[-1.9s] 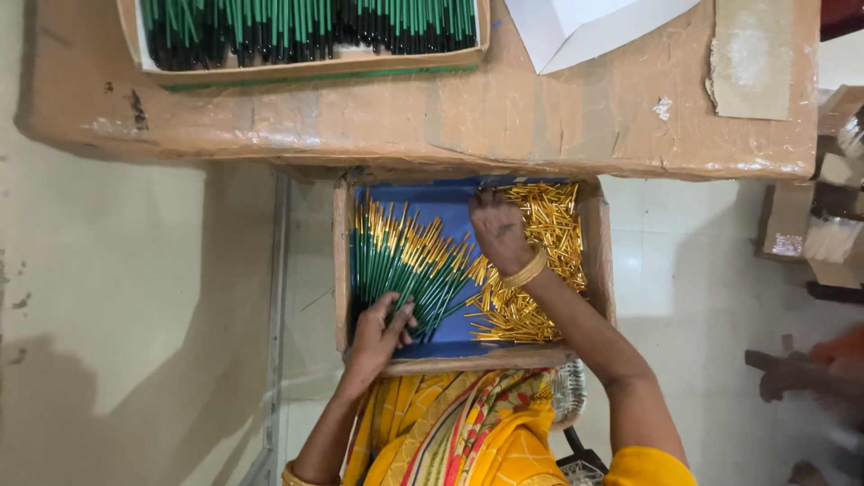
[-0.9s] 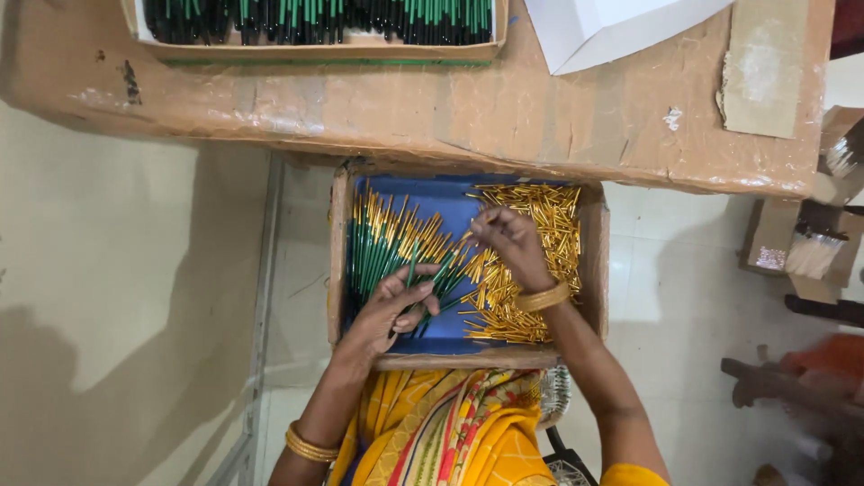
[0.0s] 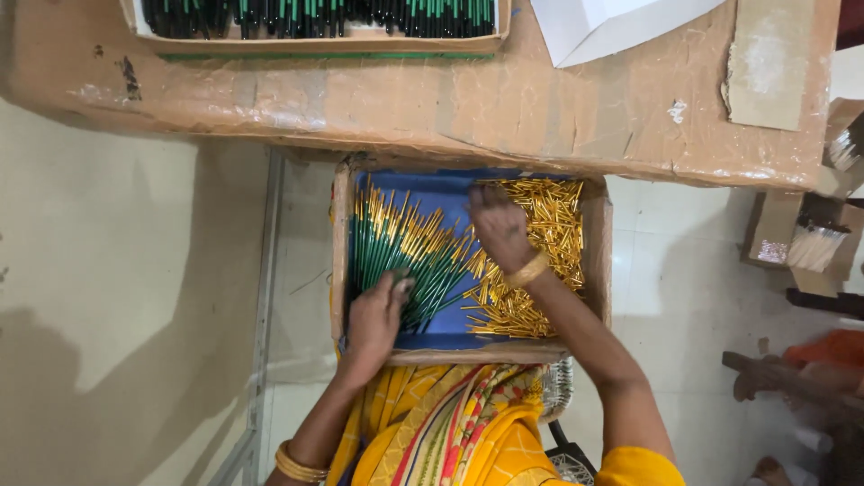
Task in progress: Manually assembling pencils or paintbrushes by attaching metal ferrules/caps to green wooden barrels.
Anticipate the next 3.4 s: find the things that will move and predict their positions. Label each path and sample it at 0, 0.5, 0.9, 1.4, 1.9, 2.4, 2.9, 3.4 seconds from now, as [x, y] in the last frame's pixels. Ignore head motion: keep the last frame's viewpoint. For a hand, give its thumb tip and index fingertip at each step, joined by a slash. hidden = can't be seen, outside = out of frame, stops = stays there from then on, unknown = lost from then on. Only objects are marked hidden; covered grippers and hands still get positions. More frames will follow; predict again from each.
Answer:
bunch of green handles with gold ferrules: [402, 257] [402, 257] [402, 257] [402, 257] [412, 262] [431, 262] stops
left hand: [404, 285]/[405, 270] [423, 289]/[438, 286] [426, 292]/[438, 291] [427, 290]/[430, 288] [416, 255]/[368, 213] [425, 293]/[412, 250] [442, 270]/[419, 234] [445, 261]/[425, 221]
right hand: [465, 211]/[472, 196] [467, 235]/[464, 236] [470, 243]/[469, 244] [452, 252]/[452, 254] [449, 309]/[440, 293] [428, 286]/[418, 286] [417, 293]/[436, 247] [409, 292]/[436, 229]

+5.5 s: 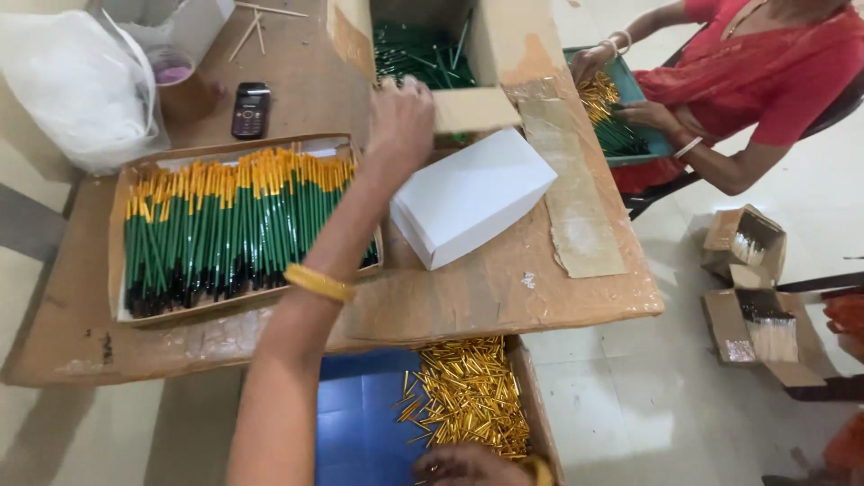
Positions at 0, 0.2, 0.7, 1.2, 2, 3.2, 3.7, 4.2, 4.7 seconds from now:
open cardboard carton of green handles: [435, 57] [457, 63] [478, 48] [474, 50] [466, 60] hidden hidden hidden hidden
bunch of bare green handles: hidden hidden hidden [435, 72] hidden [412, 386] [394, 404] [395, 405] [397, 421]
left hand: [419, 118]/[417, 88] [426, 150]/[424, 115] [438, 153]/[436, 115] [436, 154]/[434, 112] [439, 133]/[436, 101] [408, 425]/[416, 366] [413, 410]/[414, 399] [403, 421]/[403, 391] [414, 439]/[415, 421]

